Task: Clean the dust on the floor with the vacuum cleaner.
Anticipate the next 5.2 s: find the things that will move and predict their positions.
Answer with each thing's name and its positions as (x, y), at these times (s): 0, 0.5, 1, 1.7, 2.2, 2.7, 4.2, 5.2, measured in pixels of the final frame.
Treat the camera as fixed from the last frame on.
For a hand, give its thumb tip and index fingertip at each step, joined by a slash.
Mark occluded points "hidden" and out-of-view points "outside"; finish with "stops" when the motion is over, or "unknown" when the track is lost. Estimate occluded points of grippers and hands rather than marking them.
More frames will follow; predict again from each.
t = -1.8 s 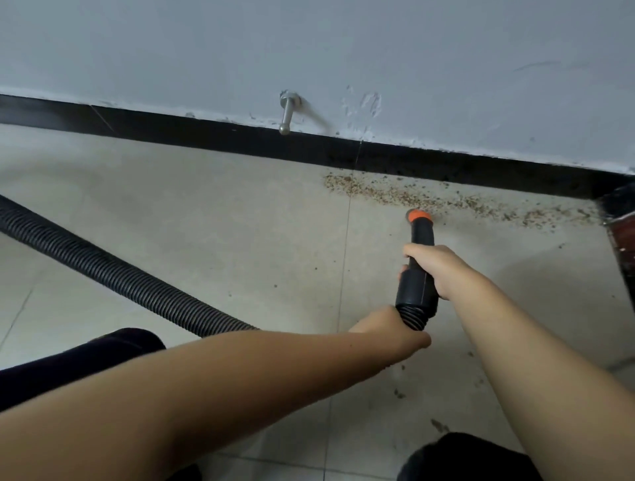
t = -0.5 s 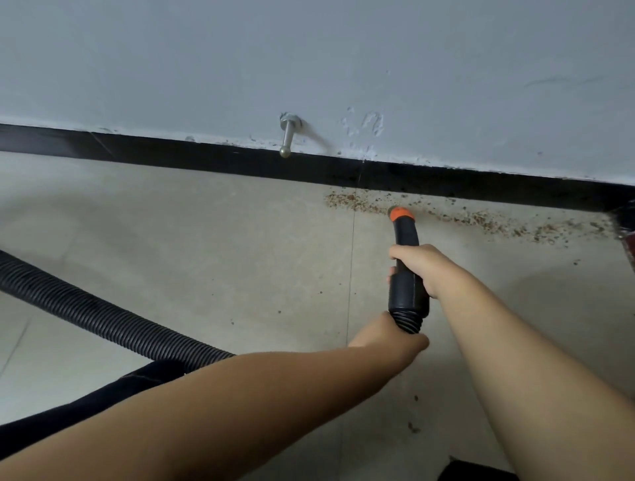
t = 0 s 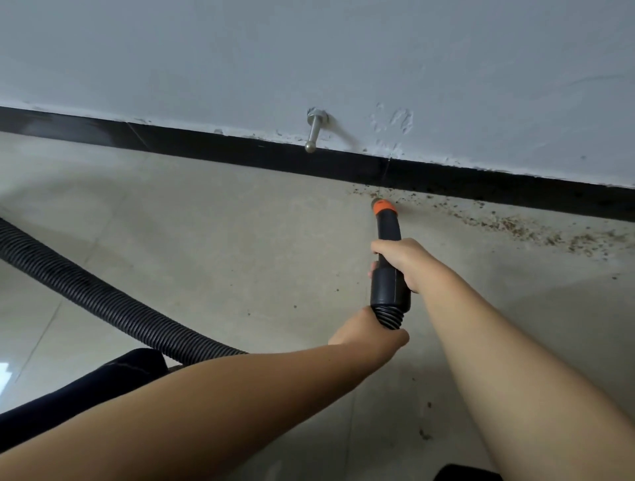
black ribbed vacuum hose with orange-collared handle: (390, 288) (463, 284) (376, 268) (367, 273) (456, 289) (520, 346) (495, 323) (575, 362)
left hand: (399, 336)/(393, 327) (467, 327)/(456, 319) (387, 308)/(379, 303) (379, 314)/(374, 309) (473, 337)/(460, 330) (522, 396)/(519, 390) (497, 370)/(490, 363) (618, 428)/(609, 422)
right hand: (370, 254)/(377, 252) (444, 246)/(450, 248) (357, 235)/(363, 234) (347, 239)/(354, 236) (424, 252)/(430, 250) (497, 297)/(501, 299) (473, 278)/(481, 280) (541, 312)/(536, 308)

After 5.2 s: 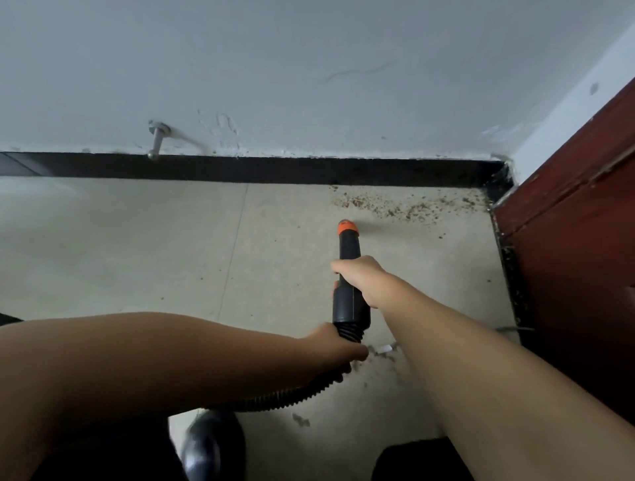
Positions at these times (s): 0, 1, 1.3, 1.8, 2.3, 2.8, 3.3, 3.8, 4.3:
black ribbed vacuum hose with orange-collared handle: (350, 307) (376, 303) (366, 305) (401, 293) (353, 279) (404, 275) (345, 273) (397, 271) (369, 265)
left hand: (363, 354)/(355, 349) (390, 345)/(380, 339) (381, 347)/(372, 342) (412, 335)/(401, 330) (368, 316)/(360, 312) (415, 315)/(405, 311) (365, 307)/(355, 304) (406, 309)/(397, 305) (379, 300)/(371, 296)
right hand: (333, 271)/(341, 270) (355, 267)/(364, 265) (346, 268)/(354, 266) (383, 260)/(391, 259) (330, 246)/(338, 244) (386, 244)/(394, 242) (320, 245)/(328, 241) (379, 240)/(386, 238) (352, 235)/(357, 235)

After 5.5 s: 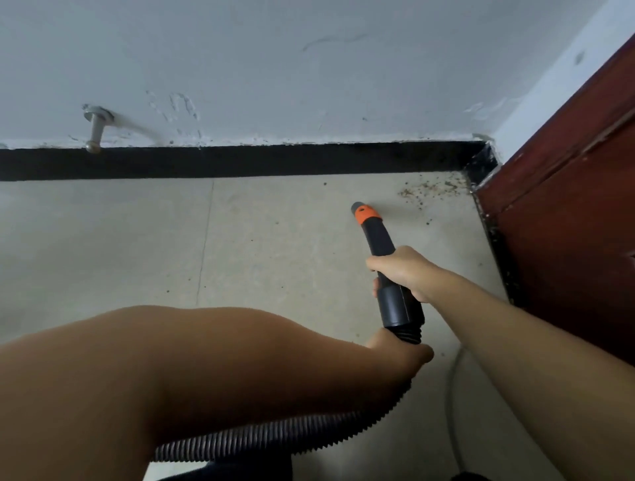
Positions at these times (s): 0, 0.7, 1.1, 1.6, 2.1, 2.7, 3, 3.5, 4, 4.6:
black ribbed vacuum hose with orange-collared handle: (400, 309) (475, 317) (471, 300) (422, 293) (471, 281) (422, 275) (459, 276) (438, 271) (447, 260) (459, 241)
left hand: (422, 349)/(414, 356) (488, 365)/(478, 360) (484, 346)/(472, 341) (443, 339)/(431, 333) (483, 325)/(468, 317) (439, 318)/(428, 314) (474, 319)/(461, 314) (452, 312)/(443, 309) (459, 300)/(450, 296) (469, 278)/(458, 274)
right hand: (372, 271)/(376, 268) (452, 272)/(460, 275) (452, 255)/(460, 260) (401, 253)/(405, 253) (454, 242)/(461, 246) (400, 238)/(405, 239) (440, 238)/(445, 240) (419, 233)/(425, 235) (429, 223)/(436, 225) (449, 208)/(457, 208)

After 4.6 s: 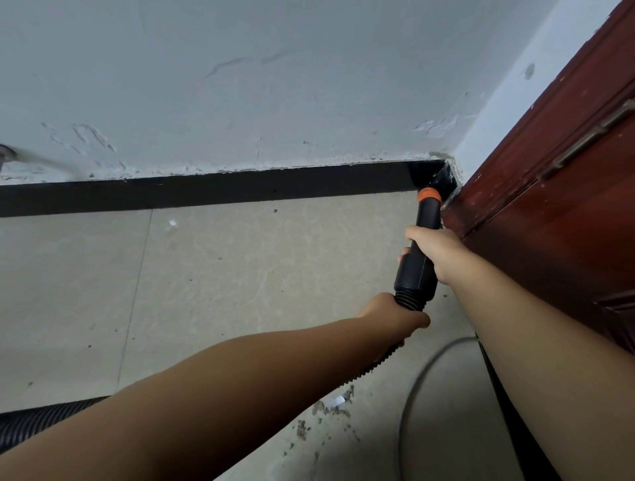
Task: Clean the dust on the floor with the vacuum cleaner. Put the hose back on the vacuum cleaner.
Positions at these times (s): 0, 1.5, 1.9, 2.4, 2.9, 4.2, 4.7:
black ribbed vacuum hose with orange-collared handle: (415, 278) (406, 326) (393, 290) (347, 311) (144, 446) hidden hidden
left hand: (423, 322)/(412, 317) (419, 380)/(406, 377) (394, 337)/(384, 331) (357, 364)/(349, 352) unknown
right hand: (404, 237)/(413, 238) (400, 277)/(415, 276) (389, 244)/(394, 251) (327, 266)/(334, 266) (90, 165)/(128, 151) unknown

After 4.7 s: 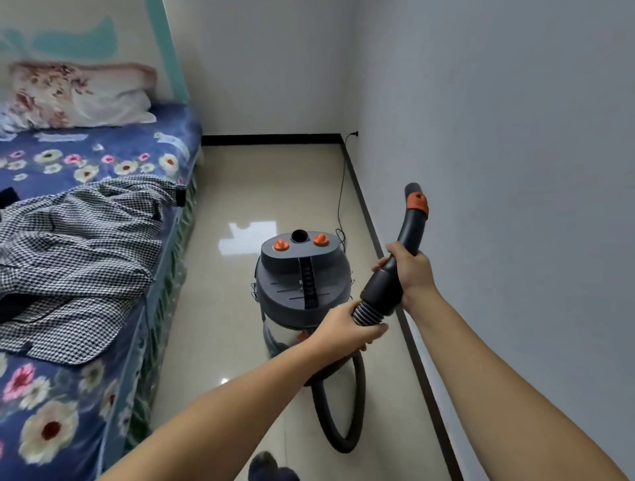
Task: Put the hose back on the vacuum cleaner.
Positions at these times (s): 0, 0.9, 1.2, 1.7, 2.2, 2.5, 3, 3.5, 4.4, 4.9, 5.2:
black ribbed vacuum hose with orange-collared handle: (380, 294) (309, 290) (308, 290) (335, 283) (434, 271) (482, 260) (445, 250) (377, 259) (396, 417) (367, 393) (360, 398)
left hand: (385, 328)/(379, 318) (302, 232)/(299, 242) (302, 234)/(300, 242) (328, 229)/(324, 236) (409, 247)/(406, 231) (420, 297)/(419, 288) (341, 203)/(344, 194) (250, 193)/(253, 185) (303, 351)/(297, 343) (315, 356)/(303, 349) (322, 347)/(300, 340)
right hand: (384, 246)/(389, 248) (323, 232)/(329, 240) (320, 241)/(328, 238) (344, 235)/(338, 234) (419, 176)/(422, 181) (456, 157)/(457, 164) (427, 160)/(425, 165) (326, 173)/(316, 174) (380, 323)/(379, 332) (354, 323)/(358, 332) (341, 335)/(339, 340)

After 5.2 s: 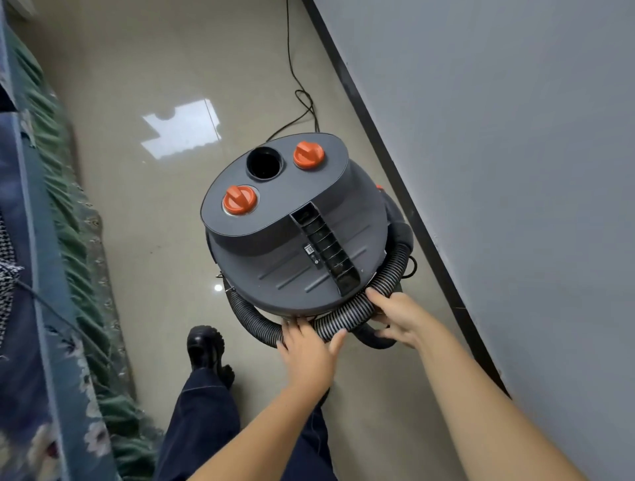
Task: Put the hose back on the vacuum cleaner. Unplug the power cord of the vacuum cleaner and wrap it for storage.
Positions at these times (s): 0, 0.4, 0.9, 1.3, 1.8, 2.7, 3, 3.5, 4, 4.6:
black ribbed vacuum hose with orange-collared handle: (369, 301) (365, 298) (360, 299) (314, 305) (314, 305) hidden hidden hidden hidden hidden
left hand: (341, 324)/(300, 313) (347, 309)/(327, 345) (347, 303)/(331, 330) (280, 243)/(261, 222) outside outside outside outside outside outside
right hand: (364, 293)/(361, 297) (367, 287)/(366, 294) (372, 284)/(372, 294) (359, 205)/(371, 171) (53, 19)/outside outside outside outside outside outside

